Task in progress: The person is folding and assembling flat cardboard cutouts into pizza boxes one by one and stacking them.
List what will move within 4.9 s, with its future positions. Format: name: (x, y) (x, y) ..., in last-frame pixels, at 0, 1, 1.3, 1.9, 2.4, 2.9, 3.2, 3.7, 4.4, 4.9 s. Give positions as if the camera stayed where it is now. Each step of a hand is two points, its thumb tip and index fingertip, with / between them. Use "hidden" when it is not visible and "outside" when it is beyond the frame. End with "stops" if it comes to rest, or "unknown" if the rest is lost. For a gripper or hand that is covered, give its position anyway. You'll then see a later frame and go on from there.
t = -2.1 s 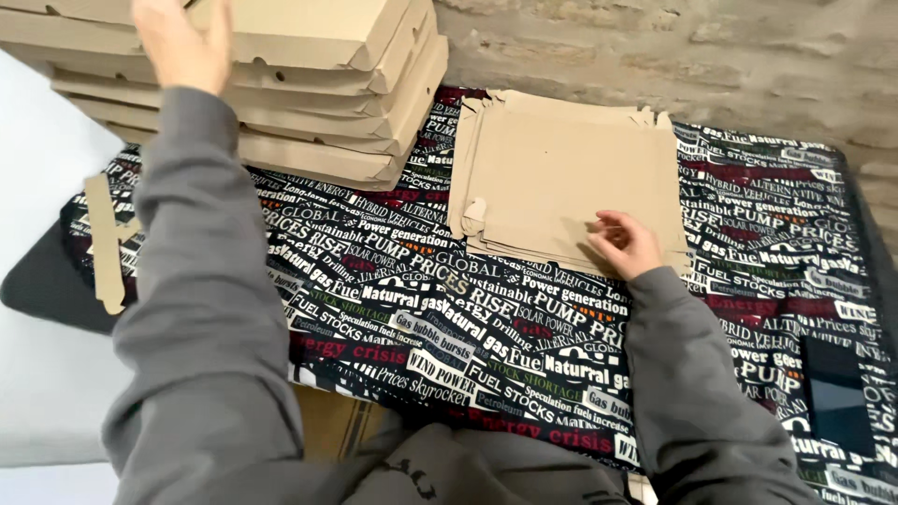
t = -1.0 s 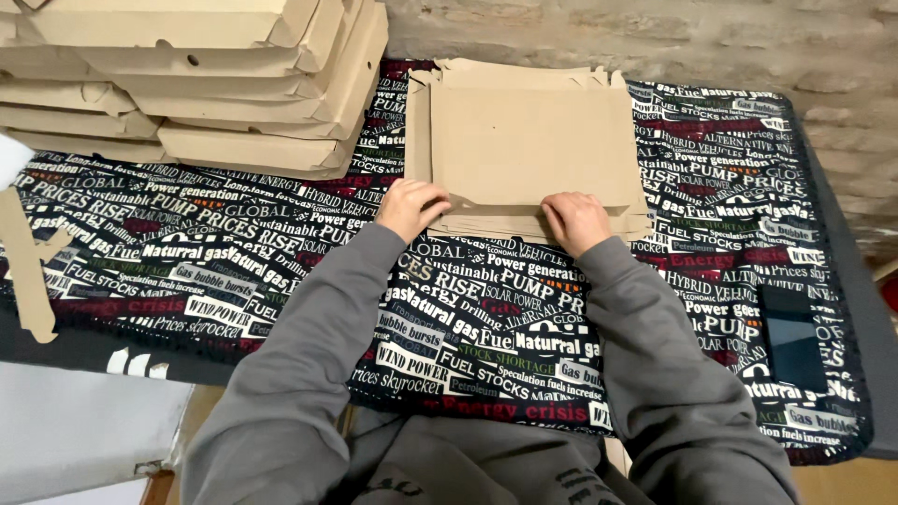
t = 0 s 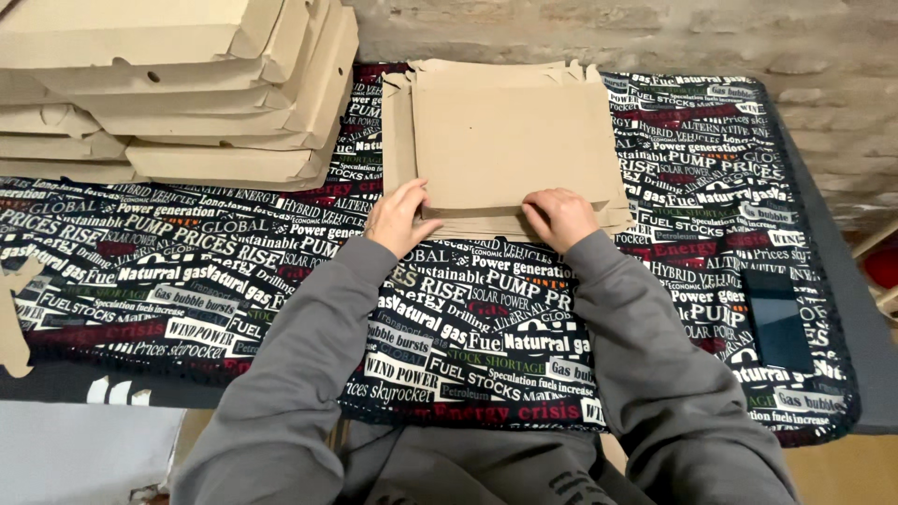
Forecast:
brown cardboard pizza box lid: (514, 143) (484, 98) (484, 85) (184, 17) (172, 21) (172, 21) hidden hidden hidden hidden
brown cardboard pizza box base: hidden hidden hidden (518, 149) (518, 149) (517, 138) (510, 139) (508, 143) (517, 145) (466, 145)
left hand: (440, 220)/(425, 206) (406, 193)/(386, 192) (394, 178)/(372, 176) (57, 68)/outside (345, 164)/(342, 148) (412, 214)/(414, 197) (409, 205)/(415, 198) (422, 198)/(424, 191) (440, 209)/(438, 194) (358, 179)/(353, 164)
right hand: (524, 207)/(523, 202) (599, 158)/(590, 154) (596, 165)/(590, 160) (574, 182)/(573, 177) (533, 225)/(532, 200) (546, 198)/(537, 191) (545, 197)/(536, 190) (537, 205)/(528, 199) (535, 209)/(524, 203) (558, 196)/(550, 186)

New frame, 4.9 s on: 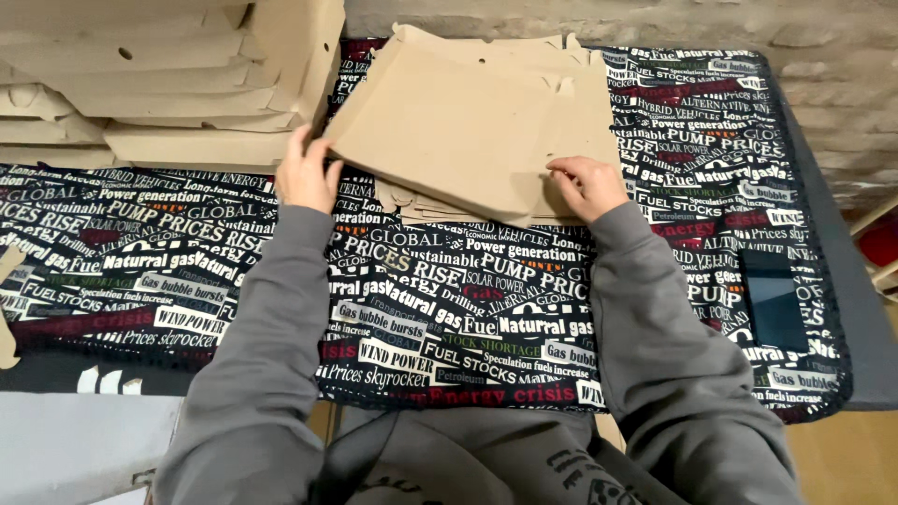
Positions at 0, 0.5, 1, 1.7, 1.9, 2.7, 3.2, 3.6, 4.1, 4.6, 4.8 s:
brown cardboard pizza box base: (456, 126) (435, 127) (439, 130) (444, 128) (442, 129) (486, 133) (495, 130) (498, 124) (524, 121) (527, 190) (513, 212)
left hand: (346, 163)/(339, 148) (476, 239)/(478, 225) (479, 229)/(467, 225) (479, 228)/(470, 219) (483, 239)/(467, 225) (495, 275)/(484, 277) (497, 274)/(484, 275) (496, 273)/(484, 274) (465, 237)/(459, 231) (388, 285)/(385, 284) (380, 304)/(377, 304)
right hand: (550, 178)/(543, 168) (500, 224)/(495, 213) (490, 215)/(488, 212) (488, 214)/(485, 211) (489, 210)/(486, 200) (621, 146)/(643, 139) (665, 132)/(650, 122) (654, 133)/(635, 117) (686, 128)/(652, 116) (668, 133)/(618, 115) (654, 125)/(622, 113)

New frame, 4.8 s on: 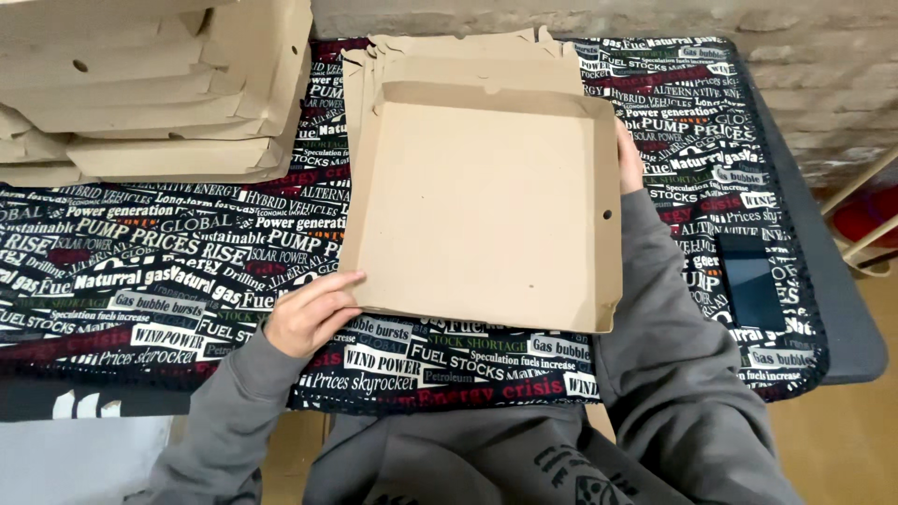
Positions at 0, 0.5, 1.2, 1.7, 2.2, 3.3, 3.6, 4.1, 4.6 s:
brown cardboard pizza box lid: hidden hidden hidden outside hidden (436, 47) (457, 73) (455, 111) (447, 144)
brown cardboard pizza box base: (485, 205) (485, 209) (480, 204) (446, 143) (460, 211) stops
left hand: (362, 305)/(359, 306) (366, 305)/(361, 306) (365, 297)/(358, 295) (356, 218)/(350, 202) unknown
right hand: (626, 112)/(595, 101) (619, 117)/(609, 108) (606, 121)/(587, 116) (595, 127)/(587, 117) (585, 131)/(577, 127) (612, 114)/(592, 82) (573, 124)/(573, 104) (543, 181)/(577, 133) (528, 182)/(549, 155)

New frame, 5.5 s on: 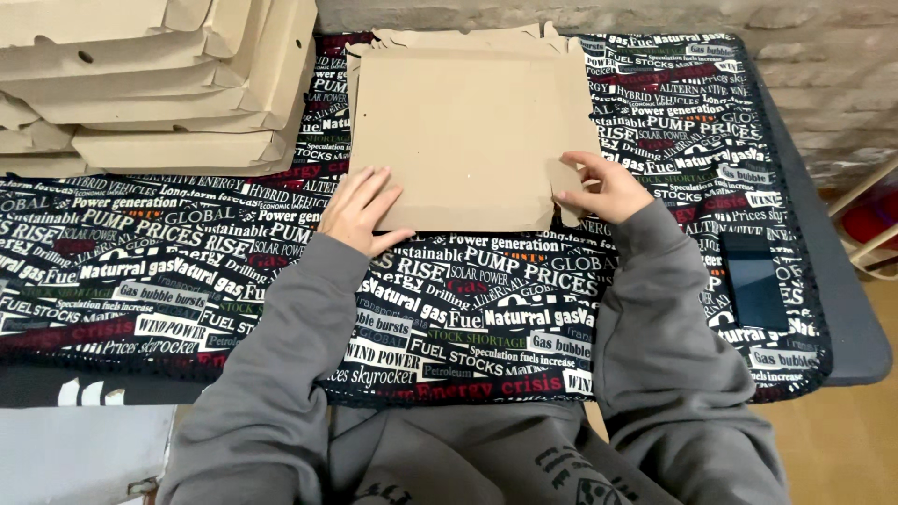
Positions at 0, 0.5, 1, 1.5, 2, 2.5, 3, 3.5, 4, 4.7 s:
brown cardboard pizza box lid: (455, 140) (452, 122) (447, 105) (443, 118) (444, 115) (441, 116) (430, 118) (426, 118) (419, 129) (409, 127)
left hand: (414, 232)/(399, 187) (411, 211)/(387, 172) (403, 200)/(374, 166) (401, 201)/(372, 166) (400, 204)/(369, 169) (396, 200)/(366, 169) (392, 192)/(364, 169) (391, 193)/(361, 168) (415, 186)/(379, 152) (487, 200)/(489, 180)
right hand: (559, 199)/(562, 158) (572, 173)/(575, 123) (582, 154)/(572, 118) (564, 161)/(566, 122) (556, 183)/(570, 123) (562, 167)/(586, 121) (553, 161)/(569, 130) (536, 176)/(559, 135) (513, 194)/(520, 169) (510, 192)/(508, 166)

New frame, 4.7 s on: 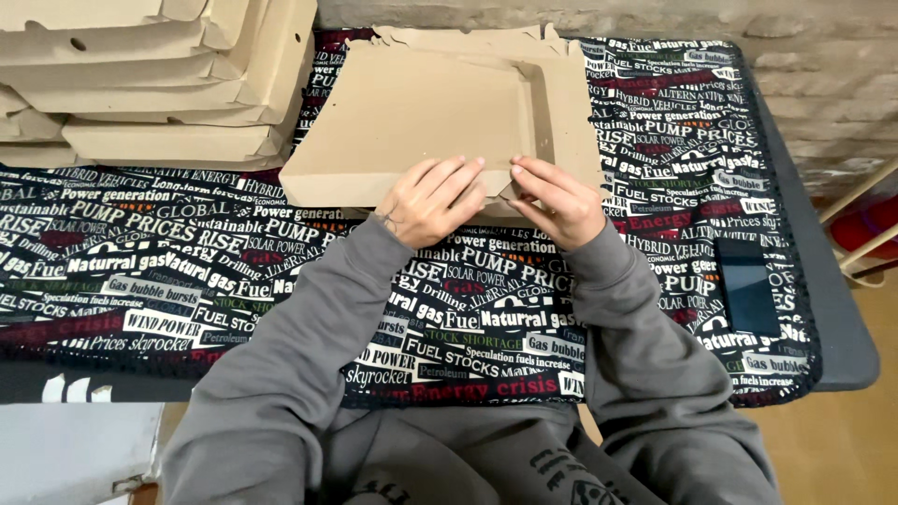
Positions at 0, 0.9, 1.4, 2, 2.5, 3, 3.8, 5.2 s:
brown cardboard pizza box lid: (410, 126) (415, 42) outside outside (460, 97) (456, 129) (455, 139) (459, 138)
right hand: (510, 194)/(509, 169) (579, 151)/(605, 112) outside (601, 9)/outside (573, 127)/(564, 99) (560, 197)/(548, 154) (544, 234)/(548, 177) (530, 239)/(545, 181)

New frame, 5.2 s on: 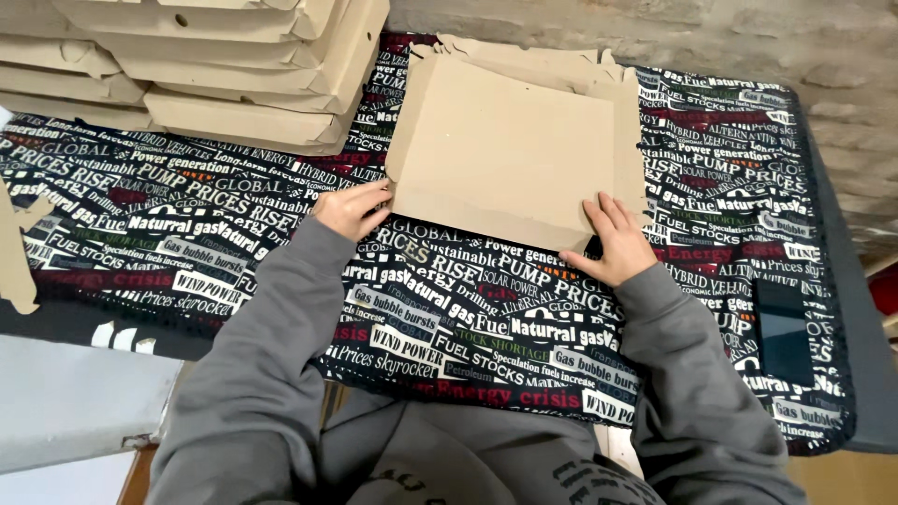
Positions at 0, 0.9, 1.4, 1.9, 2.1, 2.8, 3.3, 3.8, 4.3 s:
brown cardboard pizza box lid: (505, 151) (504, 151) (505, 143) (504, 145) (499, 143) (496, 151) (486, 161) (483, 199) (478, 214)
left hand: (386, 207)/(389, 196) (396, 201)/(393, 181) (396, 199)/(394, 182) (394, 204)/(400, 169) (399, 206)/(405, 174) (413, 202)/(399, 173) (400, 183)/(381, 146) (371, 197)/(377, 145) (354, 192)/(367, 147)
right hand: (562, 259)/(584, 203) (563, 257)/(582, 201) (568, 249)/(583, 200) (570, 243)/(593, 189) (569, 240)/(591, 185) (596, 208)/(600, 188) (570, 226)/(584, 193) (633, 194)/(652, 180) (649, 198)/(638, 172)

